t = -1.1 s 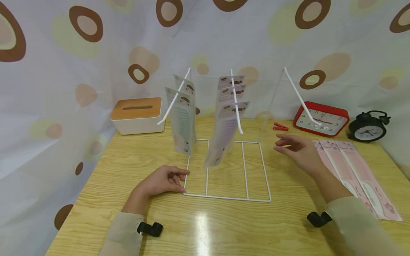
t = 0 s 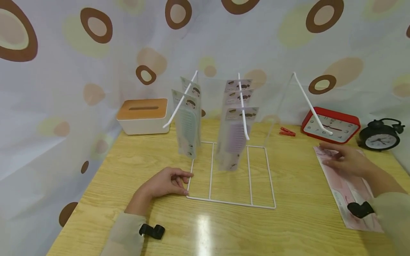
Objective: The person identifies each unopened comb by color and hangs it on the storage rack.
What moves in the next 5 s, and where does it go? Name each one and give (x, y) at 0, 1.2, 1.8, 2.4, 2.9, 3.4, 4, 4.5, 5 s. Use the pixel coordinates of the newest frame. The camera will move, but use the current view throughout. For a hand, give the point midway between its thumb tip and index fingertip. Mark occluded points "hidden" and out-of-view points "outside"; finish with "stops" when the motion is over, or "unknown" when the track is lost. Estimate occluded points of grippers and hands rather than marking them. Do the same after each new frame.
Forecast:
pink comb in clear packet: (340, 185) (333, 190) (321, 180) (324, 186) (313, 174) (297, 138) (284, 120) (283, 117) (280, 112)
right hand: (320, 153) (317, 147) (340, 140) (343, 133) (333, 124) (314, 106) (302, 86) (300, 83) (310, 87)

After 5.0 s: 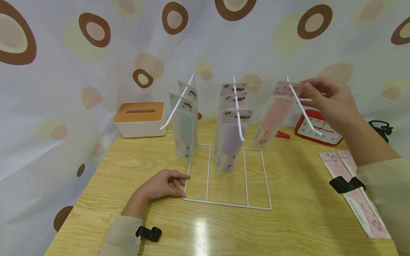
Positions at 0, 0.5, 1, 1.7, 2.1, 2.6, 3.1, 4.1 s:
pink comb in clear packet: (350, 194) (350, 194) (350, 194) (349, 189) (346, 190) (329, 186) (325, 184) (295, 155)
right hand: (302, 90) (317, 117) (325, 149) (327, 154) (332, 148) (346, 141) (349, 144) (316, 115)

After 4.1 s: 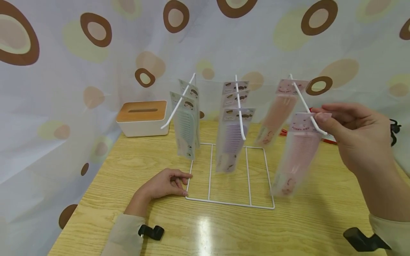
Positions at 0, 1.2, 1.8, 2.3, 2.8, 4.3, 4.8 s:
pink comb in clear packet: (299, 154) (285, 125) stops
right hand: (320, 113) (320, 98) (343, 126) (350, 152) (355, 155) unknown

